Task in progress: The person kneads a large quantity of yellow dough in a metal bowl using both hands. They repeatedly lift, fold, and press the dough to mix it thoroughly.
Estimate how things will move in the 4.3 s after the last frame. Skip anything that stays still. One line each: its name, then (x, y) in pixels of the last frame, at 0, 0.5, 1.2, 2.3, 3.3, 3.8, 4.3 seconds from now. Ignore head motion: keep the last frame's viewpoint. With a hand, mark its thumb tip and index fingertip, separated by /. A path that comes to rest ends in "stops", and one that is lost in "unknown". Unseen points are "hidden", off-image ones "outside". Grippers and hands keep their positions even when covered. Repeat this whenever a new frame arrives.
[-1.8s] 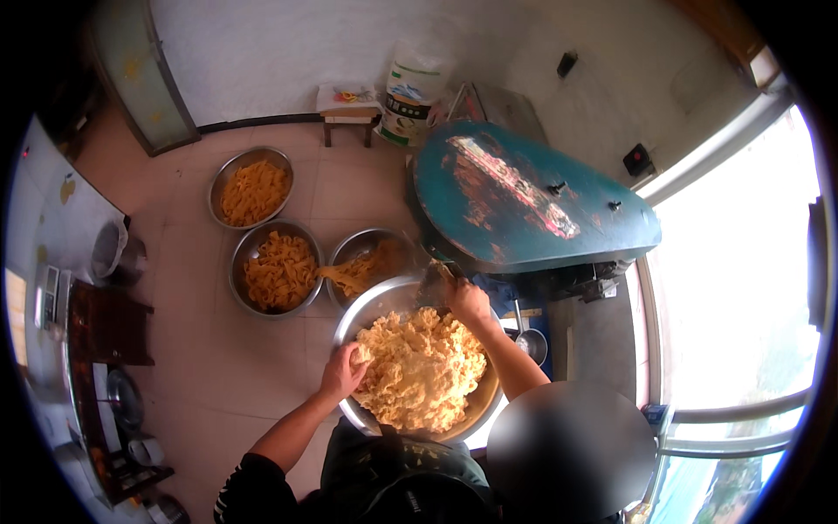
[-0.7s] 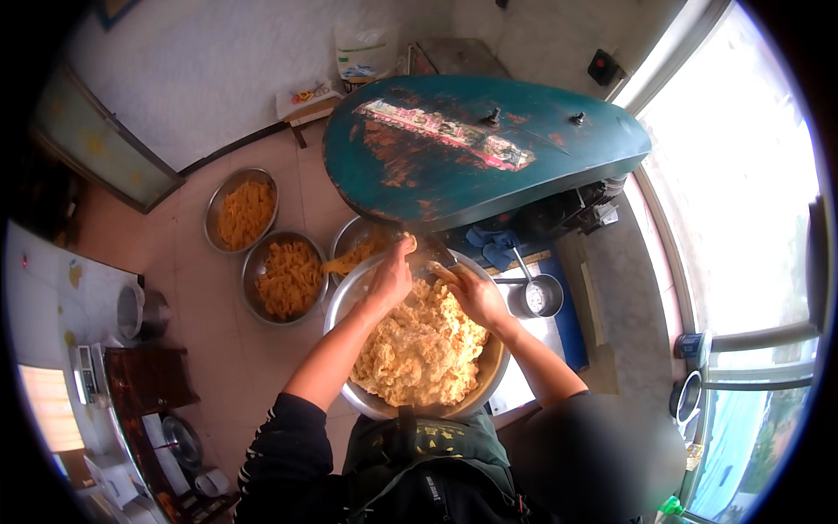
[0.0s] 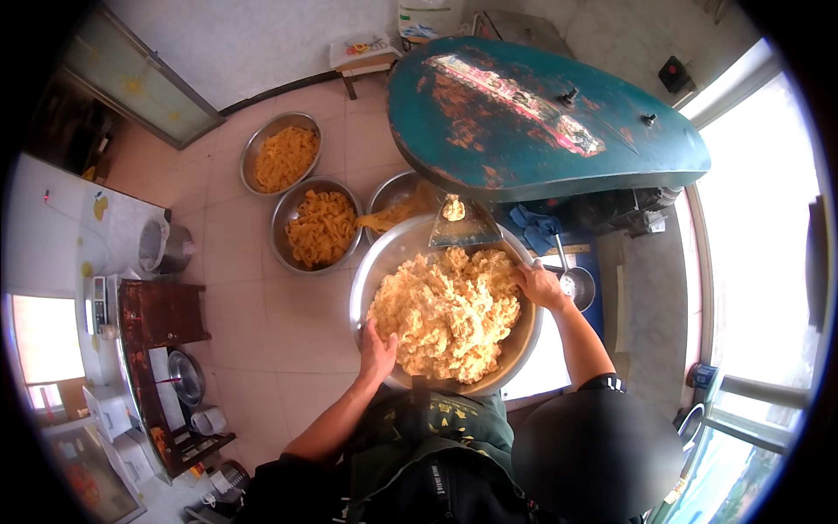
mass of yellow dough: (443, 314) (450, 317) (457, 321) (460, 315) (455, 315) (461, 314) (482, 319)
wooden stick: (515, 259) (530, 290) (526, 334) (545, 306) (531, 328) stops
left hand: (393, 334)/(371, 316) (461, 350)/(468, 308) (508, 294)/(503, 274) (407, 281)/(400, 274) (426, 252)/(426, 261) (434, 249)/(437, 258) (466, 291)/(452, 281)
right hand: (517, 280)/(523, 269) (525, 306)/(536, 298) (525, 343)/(531, 346) (539, 321)/(548, 321) (524, 343)/(533, 344) stops

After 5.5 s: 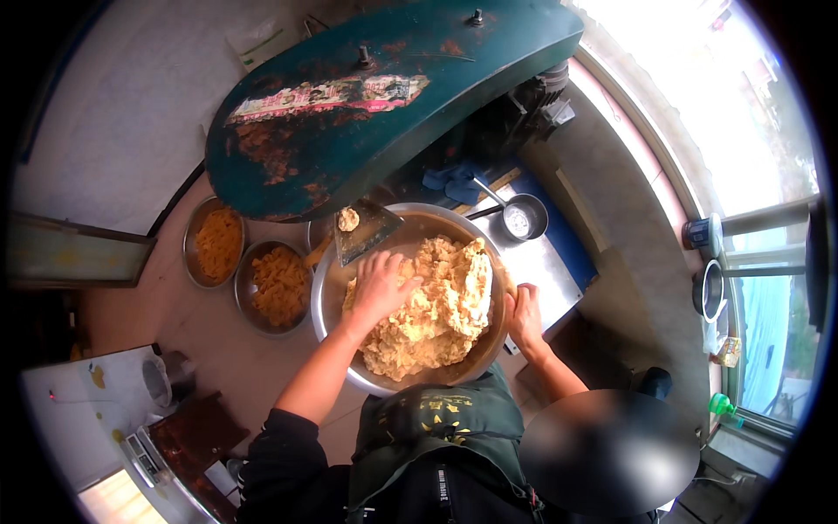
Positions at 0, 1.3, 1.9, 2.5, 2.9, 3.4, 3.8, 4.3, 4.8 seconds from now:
wooden stick: (505, 280) (366, 210) (365, 205) (404, 212) (434, 218) (501, 258) (495, 274) (479, 296) (424, 247)
lump of yellow dough: hidden hidden (377, 311) (366, 293) (364, 210) (359, 214) stops
lump of yellow dough: hidden hidden hidden hidden hidden hidden hidden (444, 314) (387, 310)
left hand: (415, 277)/(402, 257) (383, 326)/(378, 299) (378, 327)/(380, 314) (373, 291)/(365, 276) (368, 240)/(365, 214) (499, 344)/(508, 330) (469, 335)/(483, 322) (447, 334)/(447, 319) (394, 320)/(387, 296)
right hand: (508, 295)/(516, 291) (362, 215)/(379, 211) (364, 215)/(376, 211) (365, 215)/(377, 209) (444, 229)/(455, 223) (511, 272)/(513, 271) (503, 288)/(505, 285) (487, 310)/(490, 305) (439, 262)/(447, 257)

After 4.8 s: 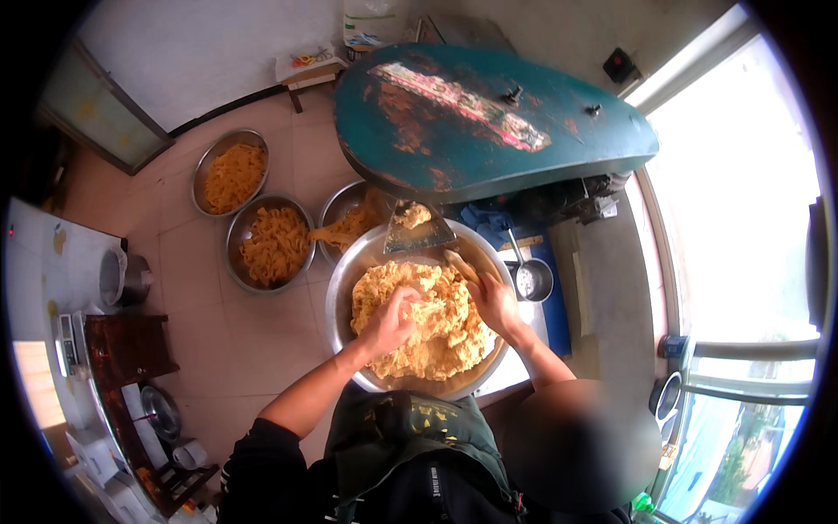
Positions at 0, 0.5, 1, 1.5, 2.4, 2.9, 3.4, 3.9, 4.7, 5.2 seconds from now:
wooden stick: (462, 267) (425, 215) (429, 216) (434, 218) (524, 316) (495, 338) (488, 344) (461, 270) (420, 219) (416, 219)
lump of yellow dough: (409, 308) (385, 307) (382, 300) (412, 222) stops
lump of yellow dough: hidden hidden hidden hidden hidden hidden (466, 332) (413, 322) (386, 327) (397, 325)
left hand: (411, 320)/(415, 295) (396, 321)/(388, 291) (389, 320)/(388, 286) (409, 236)/(407, 209) (497, 333)/(505, 297) (471, 342)/(479, 332) (458, 340)/(468, 331) (422, 337)/(418, 313) (394, 333)/(394, 314) (399, 329)/(402, 316)
right hand: (471, 285)/(477, 284) (421, 224)/(429, 226) (413, 216)/(425, 223) (432, 221)/(444, 229) (526, 332)/(523, 340) (497, 354)/(496, 362) (491, 360)/(494, 362) (467, 288)/(475, 290) (415, 224)/(422, 212) (417, 227)/(428, 226)

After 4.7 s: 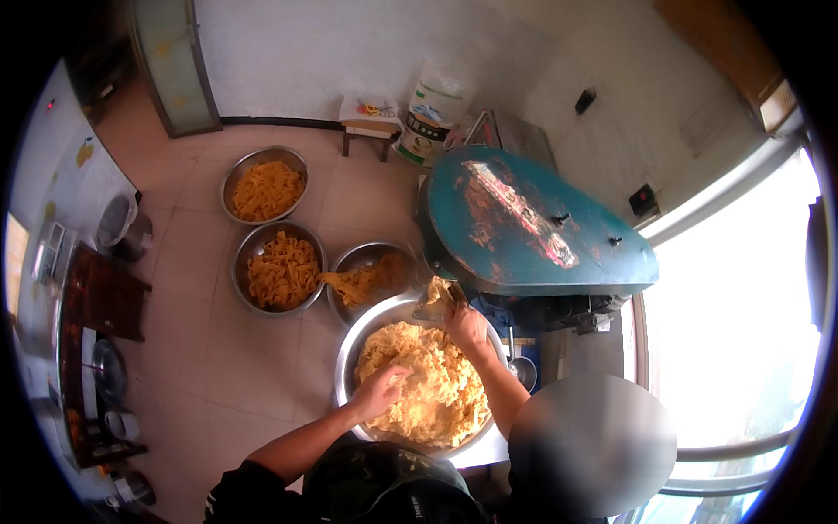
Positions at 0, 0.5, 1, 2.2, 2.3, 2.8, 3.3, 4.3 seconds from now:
wooden stick: (450, 297) (445, 296) hidden (510, 377) (504, 383) (491, 410) (484, 410) (450, 310)
lump of yellow dough: (398, 381) (406, 382) (401, 383) (440, 293) stops
lump of yellow dough: hidden hidden hidden hidden hidden hidden (461, 404) (427, 382)
left hand: (400, 388)/(405, 372) (405, 387)/(411, 376) (401, 388)/(408, 365) (481, 421)/(484, 407) (473, 420)/(477, 407) (465, 419)/(469, 415) (456, 422)/(463, 415) (419, 393)/(438, 378)
right hand: (446, 300)/(453, 292) (445, 303)/(452, 305) (442, 298)/(450, 302) (512, 389)/(501, 392) (508, 396)/(497, 400) (492, 423)/(483, 428) (485, 423)/(477, 432) (455, 319)/(461, 326)

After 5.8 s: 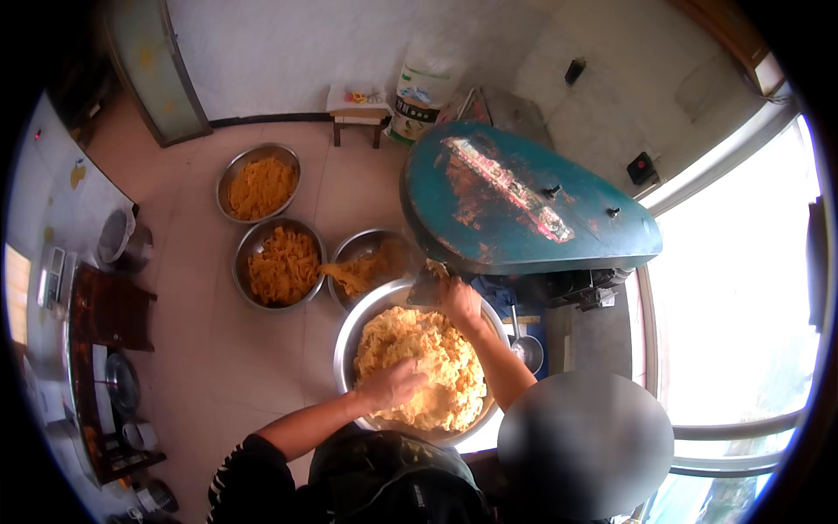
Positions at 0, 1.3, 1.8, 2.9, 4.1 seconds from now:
wooden stick: (441, 274) (491, 333) (486, 337) (448, 282) (437, 276)
lump of yellow dough: (419, 369) (438, 277) stops
left hand: (412, 394)/(428, 378) (453, 370)/(461, 341) (447, 364)/(456, 350) (428, 385)/(441, 374) (425, 394)/(433, 391)
right hand: (439, 282)/(449, 290) (495, 351)/(495, 350) (489, 353)/(490, 350) (446, 283)/(455, 292) (437, 282)/(448, 284)

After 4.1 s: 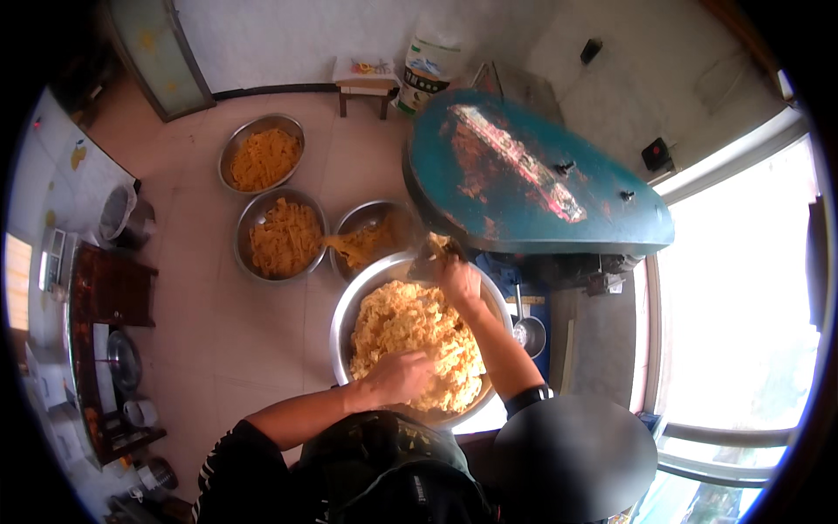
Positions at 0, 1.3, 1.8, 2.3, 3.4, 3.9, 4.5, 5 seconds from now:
wooden stick: (439, 252) hidden (445, 265) (450, 258) (443, 254) (444, 254) (462, 307) (442, 252)
lump of yellow dough: (428, 362) (434, 245) stops
left hand: (421, 374)/(431, 372) (436, 276)/(443, 247) (422, 317)/(425, 301) (401, 359)/(418, 334) (390, 354)/(393, 338) (402, 350)/(400, 335) (412, 366)/(432, 346) (410, 357)/(411, 349)
right hand: (439, 257)/(450, 259) (453, 267)/(462, 268) (446, 273)/(455, 279) (446, 260)/(457, 267) (445, 264)/(456, 269) (448, 263)/(458, 271) (466, 317)/(472, 316) (439, 255)/(452, 260)

